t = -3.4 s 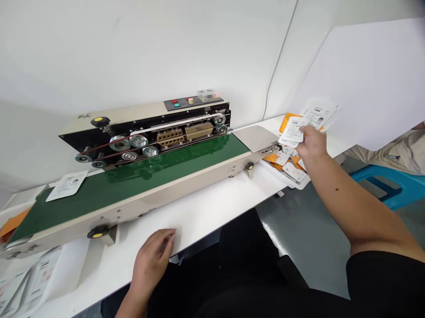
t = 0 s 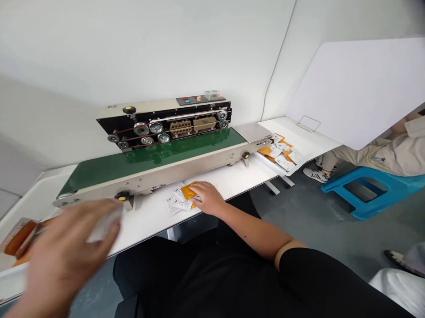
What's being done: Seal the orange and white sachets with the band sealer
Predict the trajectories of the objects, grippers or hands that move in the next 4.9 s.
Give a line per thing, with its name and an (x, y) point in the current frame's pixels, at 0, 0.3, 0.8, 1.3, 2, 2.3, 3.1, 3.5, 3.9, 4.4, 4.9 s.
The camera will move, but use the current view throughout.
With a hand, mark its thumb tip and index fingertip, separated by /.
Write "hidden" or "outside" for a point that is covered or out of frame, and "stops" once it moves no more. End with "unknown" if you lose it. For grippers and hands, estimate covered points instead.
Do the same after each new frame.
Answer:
bunch of orange and white sachets: (182, 199) (189, 198) (196, 195) (196, 195) (196, 195) (196, 195) (190, 199) (178, 203) hidden hidden hidden
orange sachet: (188, 192) (187, 187) (209, 176) (216, 158) (227, 125) (228, 124) (201, 132) stops
white sachet: hidden hidden hidden hidden hidden hidden hidden hidden hidden (203, 163) (173, 163)
white sachet: hidden hidden hidden hidden hidden hidden (181, 207) (159, 200) (159, 196) (165, 206) (164, 206)
left hand: (99, 237)/(102, 202) (186, 213)/(191, 194) (189, 214)/(192, 195) (191, 219)/(190, 199) (190, 218)/(189, 199) (190, 218)/(189, 198) (182, 211)/(186, 199) (157, 200)/(158, 195) (152, 202)/(153, 197) (169, 212)/(175, 206) (166, 208)/(169, 201)
right hand: (189, 200)/(186, 189) (197, 189)/(187, 187) (213, 176)/(213, 174) (220, 163)/(221, 158) (233, 125)/(235, 123) (234, 123)/(235, 122) (200, 201)/(193, 192) (201, 200)/(196, 187) (181, 195)/(179, 190) (207, 158)/(206, 156) unknown

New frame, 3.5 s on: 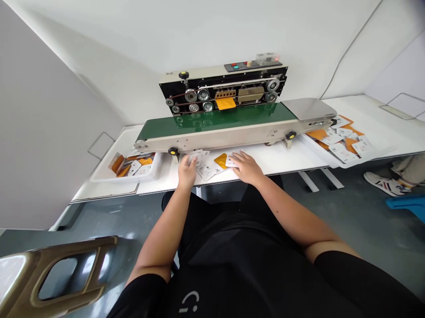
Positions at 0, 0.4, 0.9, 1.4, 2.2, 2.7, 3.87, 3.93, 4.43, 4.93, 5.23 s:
white sachet: hidden hidden (243, 131) (215, 125) (164, 115) (164, 115) (164, 115) (164, 115) (164, 115) hidden hidden
white sachet: (198, 159) (198, 155) (203, 163) (202, 163) (238, 112) (266, 96) (213, 105) stops
white sachet: hidden hidden hidden (210, 170) (211, 169) (213, 171) (218, 170) (215, 168) (208, 159) (275, 97) (258, 99)
left hand: (196, 157)/(197, 154) (193, 157)/(193, 155) (206, 168)/(211, 165) (203, 165)/(207, 160) (214, 173)/(214, 159) (219, 179)/(220, 165) (210, 172)/(206, 174) (211, 172)/(208, 174) (205, 165)/(201, 166) (203, 163)/(203, 164) (207, 166)/(208, 164)
right hand: (232, 168)/(229, 156) (217, 156)/(215, 153) (247, 127)/(246, 126) unknown

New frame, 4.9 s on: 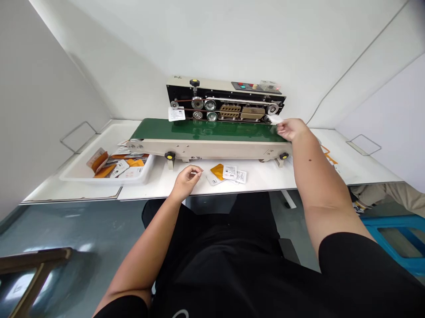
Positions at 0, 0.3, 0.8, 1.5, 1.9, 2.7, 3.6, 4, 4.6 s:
white sachet: (274, 119) (261, 119) (261, 119) (261, 119) (261, 119) (261, 119) hidden hidden hidden
white sachet: (230, 173) (230, 173) (225, 176) (223, 174) (232, 170) (271, 117) (241, 116) stops
orange sachet: (217, 171) (217, 171) (217, 171) (217, 171) (219, 174) (216, 173) (242, 147) (288, 110) (278, 117)
white sachet: (212, 178) (212, 178) (212, 178) (212, 178) (212, 178) (212, 178) (205, 169) (204, 170) (202, 170)
left hand: (202, 172)/(200, 172) (206, 175)/(206, 173) (219, 196)/(221, 179) (217, 196)/(219, 178) (217, 195)/(218, 178) (215, 194)/(217, 177) (198, 171)/(199, 170) stops
right hand: (278, 115)/(279, 115) (267, 136)/(265, 133) (232, 180)/(224, 171) (226, 180)/(220, 171) (234, 165)/(234, 164) (285, 105)/(287, 105) (251, 146)/(251, 147) (292, 114)/(295, 116) (290, 122)/(283, 120)

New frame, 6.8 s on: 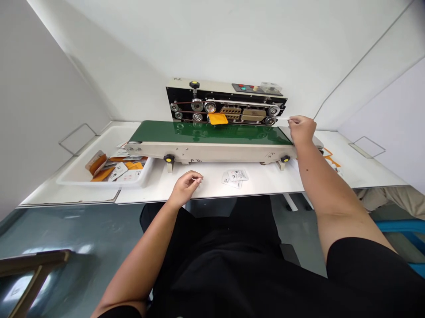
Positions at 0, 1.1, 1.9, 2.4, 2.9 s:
white sachet: (284, 119) (198, 123) stops
white sachet: (237, 176) (216, 189) (219, 186) (281, 128) (271, 119)
left hand: (202, 179)/(202, 178) (218, 199)/(220, 181) (221, 201)/(218, 175) (217, 196)/(217, 173) (216, 195)/(217, 175)
right hand: (290, 120)/(287, 118) (217, 195)/(212, 181) (227, 189)/(222, 186) (286, 133)/(285, 131) (282, 121)/(280, 123)

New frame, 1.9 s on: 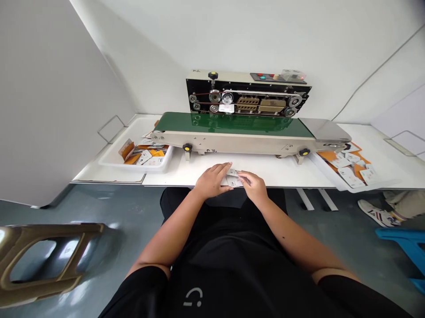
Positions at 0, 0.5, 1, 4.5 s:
white sachet: (233, 175) (301, 119) (292, 109) hidden
left hand: (234, 189)/(232, 164) (230, 184)/(232, 163) (230, 183)/(231, 164) (222, 175)/(225, 167)
right hand: (241, 178)/(236, 176) (307, 123)/(307, 121) (304, 110)/(301, 113) unknown

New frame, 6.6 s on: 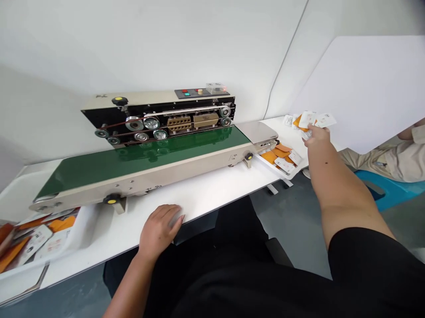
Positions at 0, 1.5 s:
bunch of orange and white sachets: (309, 123) (189, 198)
left hand: (181, 216)/(182, 210) (172, 213)/(177, 209)
right hand: (307, 124)/(315, 119) (190, 204)/(187, 187)

